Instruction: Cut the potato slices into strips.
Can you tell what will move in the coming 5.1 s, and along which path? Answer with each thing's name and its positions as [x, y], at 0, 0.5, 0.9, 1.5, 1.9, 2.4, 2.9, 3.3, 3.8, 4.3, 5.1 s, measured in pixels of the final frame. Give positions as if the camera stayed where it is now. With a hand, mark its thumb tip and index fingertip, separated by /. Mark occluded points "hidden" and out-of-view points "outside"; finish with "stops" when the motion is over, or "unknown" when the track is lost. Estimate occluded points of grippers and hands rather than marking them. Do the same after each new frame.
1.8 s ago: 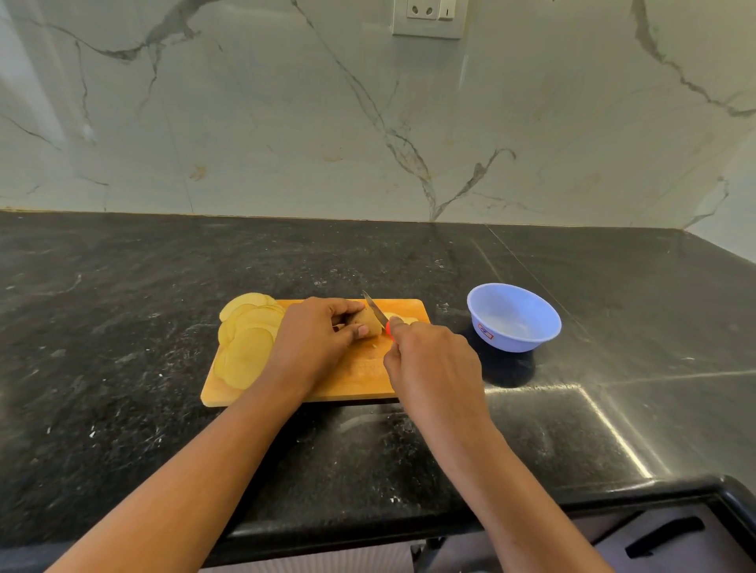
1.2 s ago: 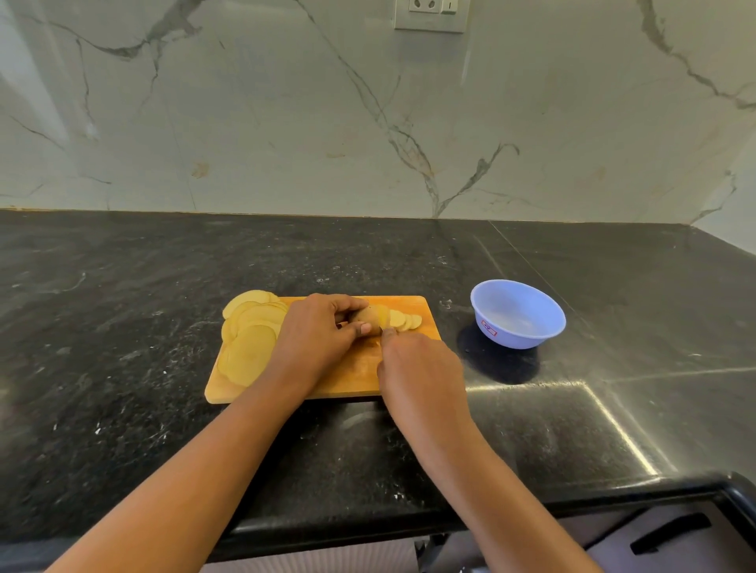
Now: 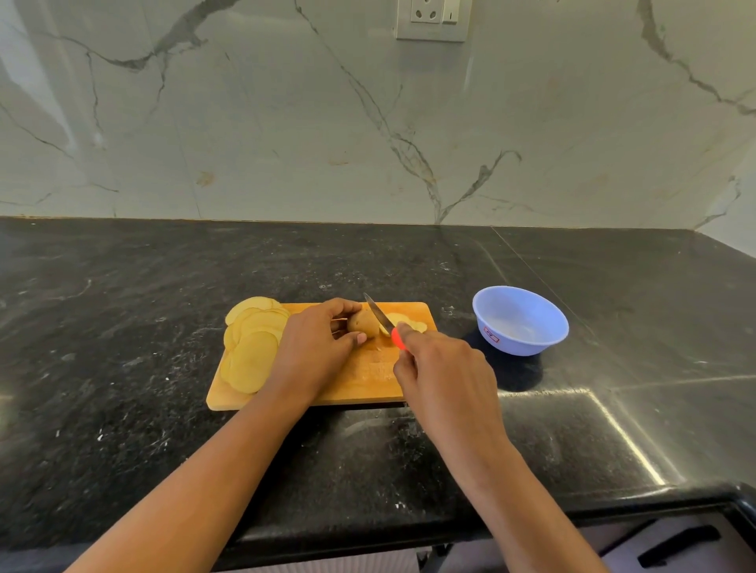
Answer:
small knife with red handle: [392, 332] [401, 346] [399, 330] [393, 334] [386, 330] [380, 345] [393, 330] [386, 336] [376, 332] [387, 364] [385, 337]
right hand: [395, 330]/[391, 291] [403, 347]/[398, 308] [407, 333]/[399, 295] [400, 336]/[391, 299] [388, 328]/[384, 290] [384, 349]/[379, 340] [399, 333]/[392, 295] [388, 336]/[382, 297] [381, 339]/[376, 306] [391, 371]/[384, 325] [388, 339]/[382, 301]

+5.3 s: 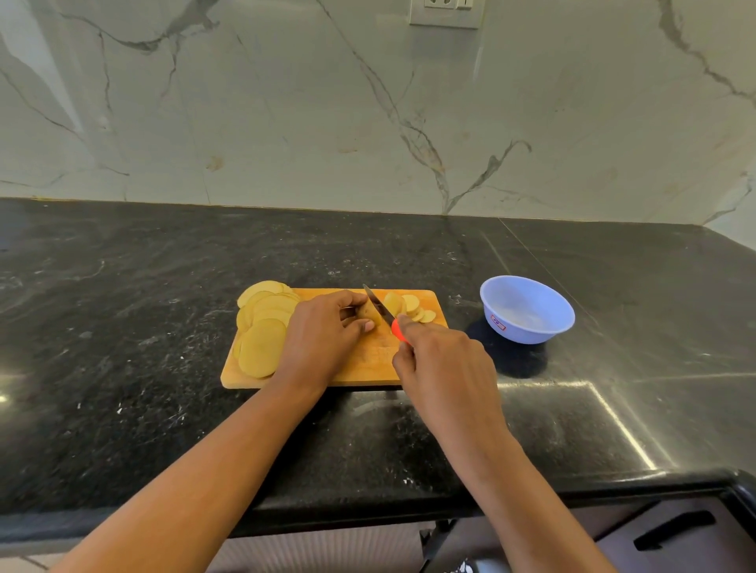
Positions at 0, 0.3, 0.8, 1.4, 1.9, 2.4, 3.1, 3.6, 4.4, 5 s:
small knife with red handle: [393, 323] [386, 318] [399, 321] [415, 325] [440, 319] [424, 322] [400, 337] [393, 336] [378, 330] [400, 327]
left hand: [371, 318]/[364, 289] [370, 317]/[364, 290] [371, 319]/[363, 292] [378, 317]/[369, 293] [388, 325]/[373, 286] [377, 318]/[372, 288] [363, 326]/[356, 305] [361, 324]/[355, 305] [361, 326]/[357, 311] [362, 319]/[355, 300]
right hand: [396, 321]/[391, 283] [389, 320]/[385, 281] [389, 340]/[382, 311] [424, 328]/[418, 298] [446, 323]/[446, 310] [432, 332]/[432, 307] [403, 345]/[405, 306] [394, 345]/[392, 306] [377, 330]/[370, 299] [405, 328]/[399, 290]

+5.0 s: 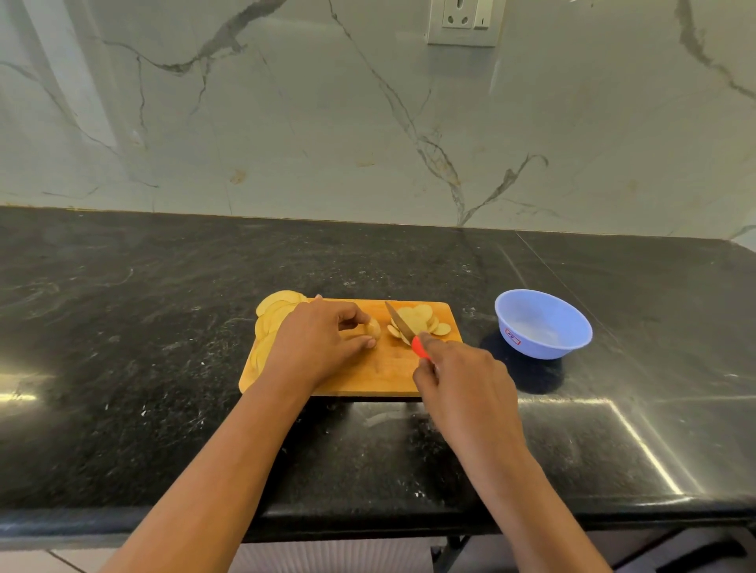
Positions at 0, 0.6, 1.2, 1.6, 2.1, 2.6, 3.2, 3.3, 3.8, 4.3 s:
small knife with red handle: [413, 339] [393, 341] [382, 340] [392, 366] [394, 343] [389, 338] [379, 344] [377, 345] [434, 341] [460, 333]
left hand: [376, 330]/[370, 311] [373, 324]/[367, 304] [372, 326]/[368, 308] [374, 325]/[366, 307] [370, 321]/[364, 297] [372, 320]/[366, 298] [375, 322]/[371, 303] [374, 321]/[371, 302] [358, 318]/[363, 297] [380, 327]/[387, 302]
right hand: [418, 340]/[413, 302] [397, 340]/[395, 302] [387, 347]/[383, 306] [392, 368]/[389, 324] [399, 345]/[395, 305] [388, 340]/[389, 302] [382, 343]/[377, 332] [381, 349]/[377, 341] [439, 359]/[434, 323] [467, 345]/[468, 313]

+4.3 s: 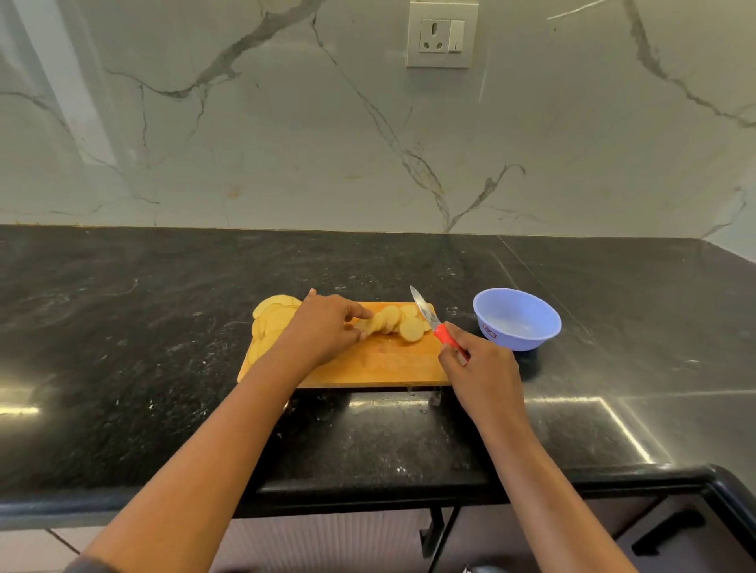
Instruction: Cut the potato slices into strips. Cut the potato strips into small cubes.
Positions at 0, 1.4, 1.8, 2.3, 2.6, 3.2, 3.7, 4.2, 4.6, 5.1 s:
small knife with red handle: [438, 327] [440, 325] [440, 325] [433, 325] [438, 323] [460, 321] [457, 321] [440, 323] [442, 323] [426, 323]
bunch of small potato slices: [382, 320] [390, 315] [386, 316] [329, 313] [332, 319] hidden hidden hidden hidden [312, 315]
few small round potato slices: [411, 324] [411, 324] [411, 324] [411, 324] [411, 324] [408, 326] [399, 326] [325, 336] [322, 337] [316, 337]
large round potato slice: [265, 351] [265, 351] [265, 351] [265, 351] [265, 351] [265, 351] [265, 351] [265, 351] [277, 388] [275, 382]
left hand: [367, 325]/[373, 303] [390, 336]/[404, 296] [389, 329]/[400, 310] [331, 318]/[346, 303] [346, 324]/[354, 315] [415, 331]/[425, 286] [408, 335]/[412, 316] [341, 336]/[347, 330] [345, 351]/[360, 322] [292, 408]/[302, 346]
right hand: [445, 337]/[446, 309] [448, 337]/[450, 309] [448, 336]/[453, 308] [440, 334]/[445, 307] [445, 336]/[450, 310] [469, 331]/[464, 318] [463, 329]/[465, 315] [444, 332]/[454, 312] [446, 330]/[456, 310] [435, 335]/[437, 311]

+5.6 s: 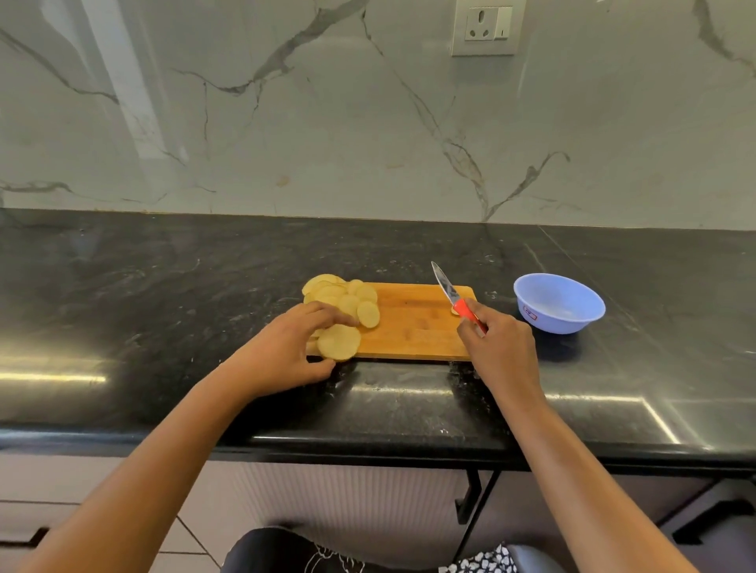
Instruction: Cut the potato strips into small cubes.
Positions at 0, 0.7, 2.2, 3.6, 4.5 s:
small knife with red handle: [457, 300] [514, 300] [471, 312] [470, 300] [453, 306]
large round potato slice: [339, 341] [332, 305] stops
tiny potato end slice: [455, 311] [455, 311] [435, 297] [442, 301] [436, 301]
left hand: [337, 360]/[359, 321] [442, 318]/[446, 290] [435, 311]/[446, 293] stops
right hand: [463, 313]/[468, 291] [525, 315]/[514, 305] [479, 308]/[470, 285] [475, 292]/[464, 270] [452, 303]/[446, 291]

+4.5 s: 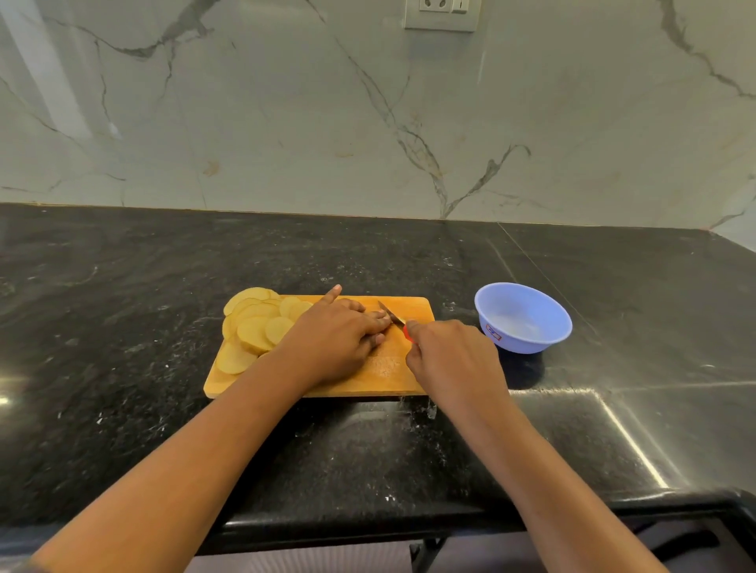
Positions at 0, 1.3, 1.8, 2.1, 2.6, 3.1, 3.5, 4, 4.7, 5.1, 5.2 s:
small knife with red handle: [405, 327] [455, 343] [451, 346] [457, 346] [458, 346] [442, 357] [429, 347] [424, 351] [402, 342] stops
left hand: [384, 329]/[396, 308] [395, 321]/[402, 315] [407, 339]/[416, 294] [395, 331]/[384, 298] [403, 332]/[411, 301] [399, 326]/[398, 312] [396, 322]/[387, 303] stops
right hand: [404, 325]/[398, 309] [466, 353]/[460, 324] [462, 355]/[459, 324] [467, 353]/[464, 322] [465, 351]/[466, 320] [450, 362]/[447, 325] [438, 349]/[437, 311] [431, 350]/[429, 310] [406, 354]/[410, 307] [413, 343]/[413, 300] [410, 340]/[411, 299]

